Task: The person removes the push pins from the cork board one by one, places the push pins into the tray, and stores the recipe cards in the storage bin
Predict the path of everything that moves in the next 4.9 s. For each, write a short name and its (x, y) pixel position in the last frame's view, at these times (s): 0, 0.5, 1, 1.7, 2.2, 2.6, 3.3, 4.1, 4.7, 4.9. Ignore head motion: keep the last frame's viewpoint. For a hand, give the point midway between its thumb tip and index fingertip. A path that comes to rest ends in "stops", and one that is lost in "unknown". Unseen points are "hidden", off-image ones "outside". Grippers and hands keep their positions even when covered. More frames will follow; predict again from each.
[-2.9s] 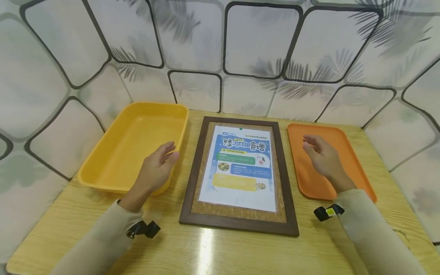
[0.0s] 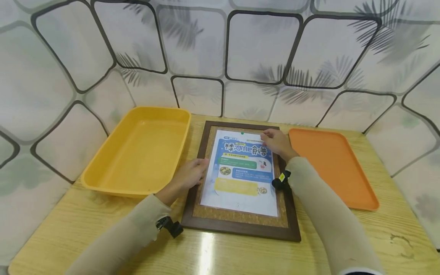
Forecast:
left hand: (207, 160) (205, 159) (209, 163) (212, 165) (214, 168) (211, 169) (210, 175) stops
right hand: (261, 135) (257, 134) (252, 134) (246, 134) stops

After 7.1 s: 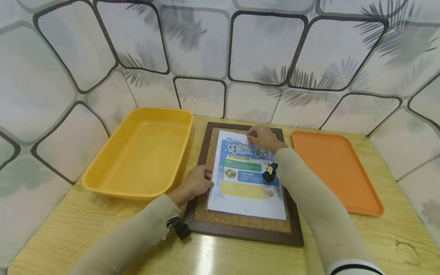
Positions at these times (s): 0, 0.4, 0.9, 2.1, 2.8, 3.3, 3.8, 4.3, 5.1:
blue and white recipe card: (246, 172) (247, 171) (247, 166) (236, 154) (223, 144) (211, 140) (201, 139) (188, 135) (164, 133)
left hand: (213, 178) (213, 176) (213, 172) (201, 159) (188, 150) (176, 147) (165, 144) (153, 143) (128, 142)
right hand: (247, 138) (251, 137) (259, 135) (276, 130) (285, 132) (292, 134) (297, 136) (303, 138) (312, 145)

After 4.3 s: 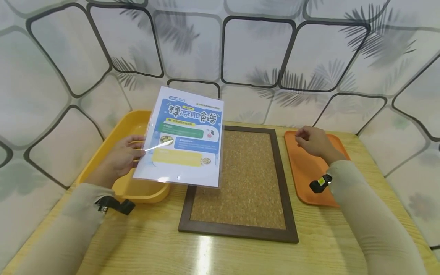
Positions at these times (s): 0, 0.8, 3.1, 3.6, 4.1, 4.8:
blue and white recipe card: (183, 136) (159, 135) hidden (134, 147) (136, 153) (136, 154)
left hand: (148, 145) (123, 144) unknown
right hand: (295, 138) (304, 144) (318, 157) (322, 159) (321, 162) (321, 163)

